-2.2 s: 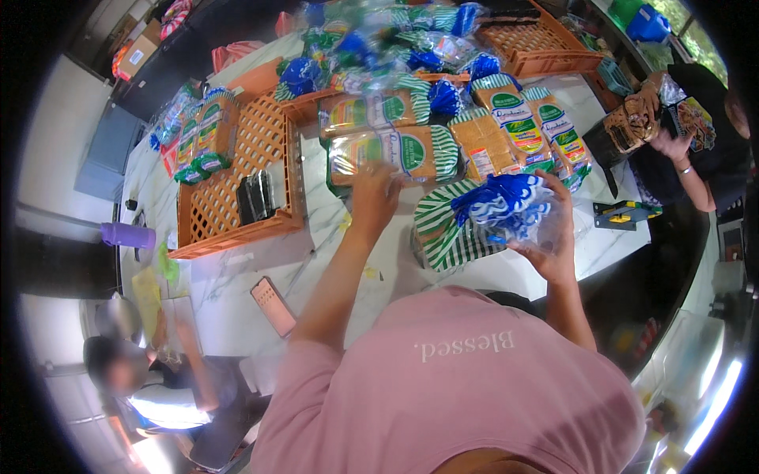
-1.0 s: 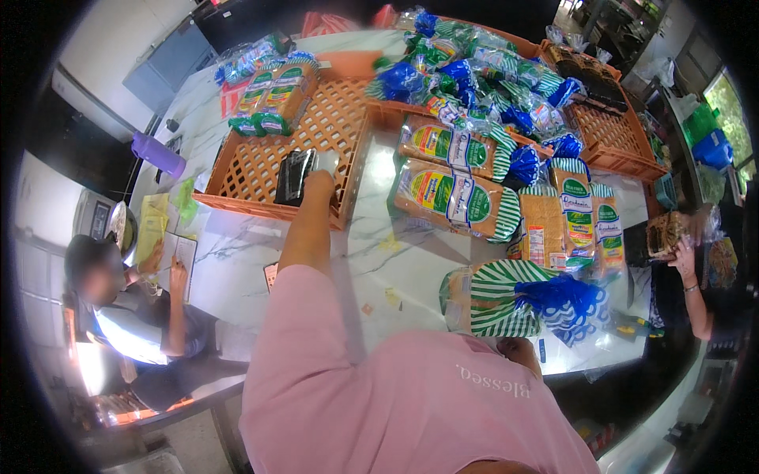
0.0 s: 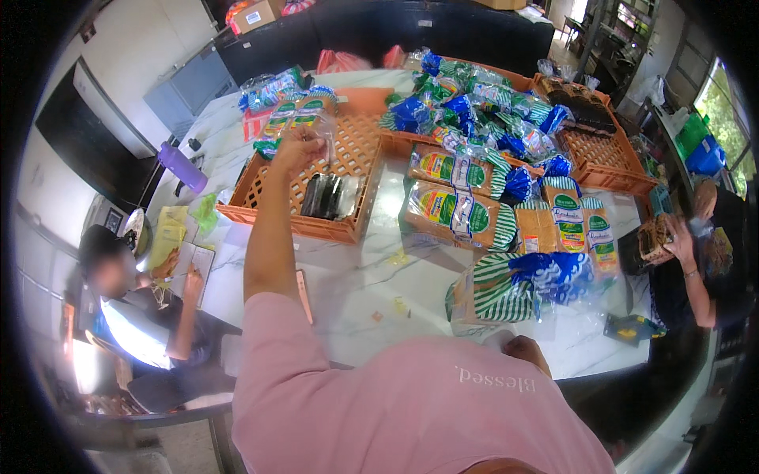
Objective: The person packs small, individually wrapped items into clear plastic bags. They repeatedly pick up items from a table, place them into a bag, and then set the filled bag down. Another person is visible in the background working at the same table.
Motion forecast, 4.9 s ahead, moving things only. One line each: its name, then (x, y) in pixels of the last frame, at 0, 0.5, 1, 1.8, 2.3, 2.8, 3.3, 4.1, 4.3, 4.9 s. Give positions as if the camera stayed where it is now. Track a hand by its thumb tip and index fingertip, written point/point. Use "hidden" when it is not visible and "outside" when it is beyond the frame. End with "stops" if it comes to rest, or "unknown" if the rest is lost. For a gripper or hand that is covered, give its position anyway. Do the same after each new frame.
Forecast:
black and clear plastic bag: (315, 142) (329, 174) (484, 428) (490, 463) (447, 452) outside outside (609, 433) (608, 451) (563, 387)
left hand: (321, 139)/(319, 138) (300, 124)/(304, 120) (470, 376)/(476, 369) (492, 361)/(468, 359) (470, 320)/(459, 324) (415, 472)/(434, 466) (517, 451)/(534, 434) (583, 310)/(596, 304) (567, 335)/(583, 326) (516, 315)/(536, 301)
right hand: (506, 347)/(509, 349) (496, 364)/(499, 347) (489, 391)/(498, 375) (507, 398)/(499, 400) (463, 442)/(464, 442) outside outside (622, 401)/(596, 372) (634, 416)/(624, 373) (585, 400)/(568, 338)

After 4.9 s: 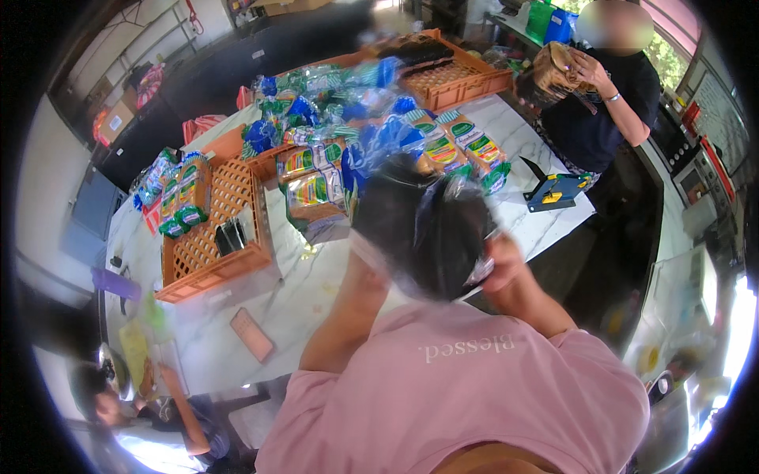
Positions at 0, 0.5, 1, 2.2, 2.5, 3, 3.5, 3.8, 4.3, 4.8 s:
black and clear plastic bag: (423, 231) (381, 229) (393, 257) (416, 270) (420, 238) (418, 260) (407, 225) (400, 210) (390, 202) (375, 227)
left hand: (383, 218)/(400, 201) (315, 209)/(344, 185) (324, 232)/(347, 209) (358, 234)/(353, 231) (364, 194)/(366, 194) (363, 239)/(363, 238) (352, 202)/(352, 205) (352, 199)/(356, 201) (351, 191)/(349, 190) (346, 223)/(357, 212)
right hand: (490, 244)/(442, 210) (437, 230)/(409, 204) (446, 243)/(422, 246) (459, 196)/(459, 200) (423, 177)/(418, 173) (430, 213)/(432, 215) (416, 180)/(410, 176) (409, 173)/(401, 169) (404, 168)/(394, 164) (418, 223)/(408, 218)

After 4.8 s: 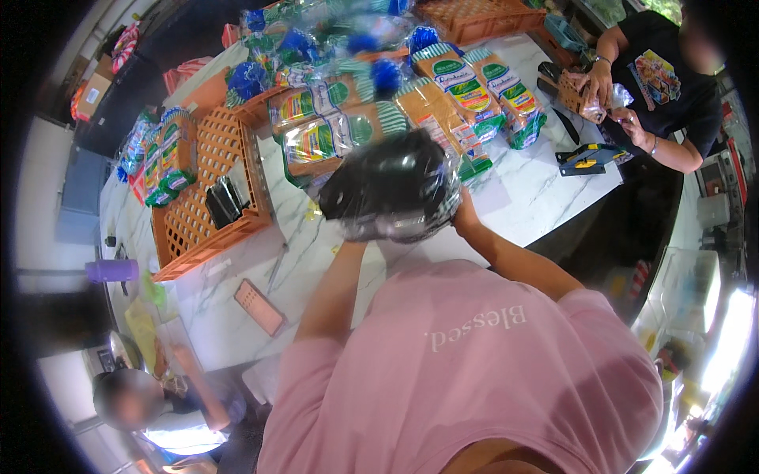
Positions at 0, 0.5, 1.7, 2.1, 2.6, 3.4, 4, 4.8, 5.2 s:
green and blue striped bread wrapper: hidden hidden hidden hidden (431, 269) (429, 161) (436, 167) (493, 224) (453, 274)
sliced bread loaf: hidden hidden hidden (416, 225) (416, 232) (423, 198) (422, 201) (447, 236) (464, 291)
black and clear plastic bag: (394, 187) (402, 183) (424, 175) (423, 172) (409, 210) (422, 198) (421, 202) (442, 200) (451, 259)
left hand: (361, 185)/(372, 170) (386, 226)/(387, 216) (423, 235)/(401, 196) (409, 233)/(393, 204) (410, 287)/(411, 256) (407, 200)/(409, 186) (401, 211)/(405, 197) (309, 173)/(323, 170) (377, 269)/(402, 271)
right hand: (444, 182)/(432, 175) (443, 212)/(440, 207) (416, 233)/(406, 207) (422, 237)/(414, 210) (454, 261)/(446, 227) (438, 206)/(401, 163) (442, 213)/(406, 185) (538, 228)/(548, 215) (458, 263)/(442, 246)

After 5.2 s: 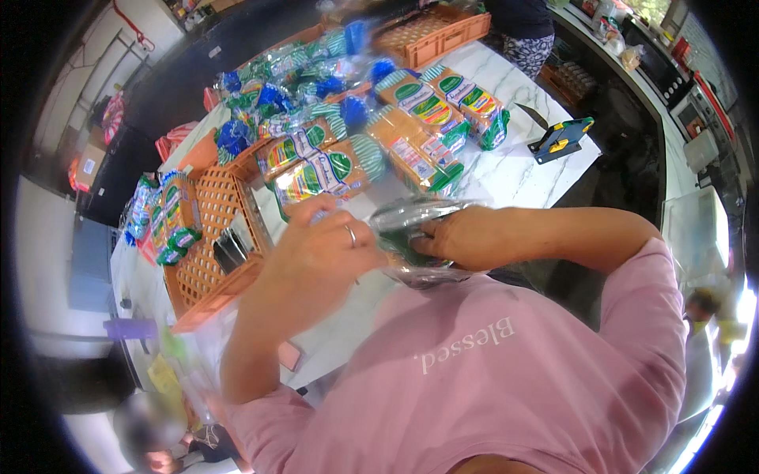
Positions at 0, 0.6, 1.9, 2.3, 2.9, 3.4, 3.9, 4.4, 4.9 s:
green and blue striped bread wrapper: (406, 243) (410, 235) (436, 220) (438, 214) (508, 183) (556, 211) (590, 234) (524, 236) (582, 166)
sliced bread loaf: (425, 261) (425, 261) (425, 261) (425, 261) (425, 261) (425, 261) (425, 261) (456, 226) (549, 147)
black and clear plastic bag: (417, 243) (415, 242) (478, 243) (488, 243) (491, 251) (482, 243) (484, 215) (498, 175) (555, 132)
left hand: (355, 264)/(377, 262) (360, 260)/(372, 255) (395, 216)/(397, 213) (392, 240)/(400, 238) (409, 248)/(408, 243) (417, 235)/(419, 227) (428, 215)/(425, 207) (432, 120)/(432, 104) (301, 173)/(300, 173)
right hand: (438, 256)/(422, 245) (449, 247)/(436, 237) (478, 209)/(471, 199) (491, 217)/(488, 205) (575, 150)/(575, 132) unknown

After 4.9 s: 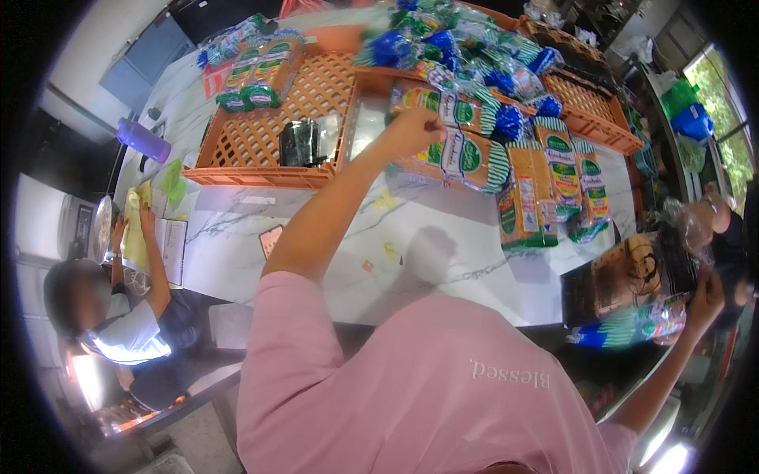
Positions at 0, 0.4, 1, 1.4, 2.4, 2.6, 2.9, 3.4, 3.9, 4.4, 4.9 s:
green and blue striped bread wrapper: (634, 324) (670, 267) (628, 138) (511, 125) (476, 78) (498, 65) (488, 71) (494, 70) hidden hidden hidden
sliced bread loaf: (617, 282) (651, 216) stops
black and clear plastic bag: (629, 275) (656, 215) stops
bread loaf in green and blue wrapper: (451, 158) (453, 139) (448, 150) (435, 140) (458, 143) (458, 143) (458, 143) (452, 156) (446, 171) (502, 231) (515, 242)
left hand: (443, 138)/(441, 136) (445, 152)/(448, 148) (521, 174)/(512, 142) (520, 173)/(526, 157) (462, 103)/(460, 89) (474, 118)/(473, 104) (476, 187)/(481, 177) (496, 205)/(506, 176) (495, 184)/(492, 181) (488, 177)/(486, 176) (515, 199)/(520, 194)
right hand: (706, 267)/(707, 263) (738, 263)/(747, 261) (734, 213)/(726, 214) (524, 156)/(552, 119) (479, 127)/(472, 101) (504, 92)/(504, 80) (480, 87)/(486, 110) (502, 136)/(514, 112) (486, 270)/(486, 257) (500, 190)/(515, 171) (534, 163)/(539, 165)

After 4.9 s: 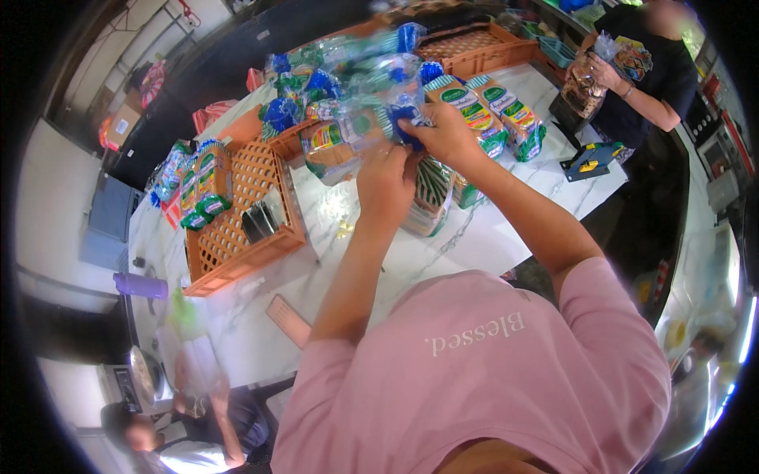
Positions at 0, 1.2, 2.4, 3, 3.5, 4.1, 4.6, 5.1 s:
bread loaf in green and blue wrapper: (425, 190) (428, 196) (413, 190) (404, 170) (407, 170) (416, 172) (422, 174) (445, 182)
black and clear plastic bag: (263, 217) (263, 217) (263, 217) (263, 217) (260, 221) (260, 226) (242, 235) (241, 236)
left hand: (409, 159)/(407, 153) (394, 180)/(393, 168) (399, 159)/(397, 159) (357, 253)/(356, 252) (282, 221)/(280, 217) (269, 234)/(246, 225) (255, 227)/(251, 217) (258, 226)/(258, 228)
right hand: (405, 123)/(416, 121) (422, 170)/(417, 149) (416, 161)/(423, 156) (420, 123)/(428, 121) (462, 154)/(474, 143) (471, 168)/(473, 160) (481, 169)/(480, 160) (518, 173)/(523, 157)

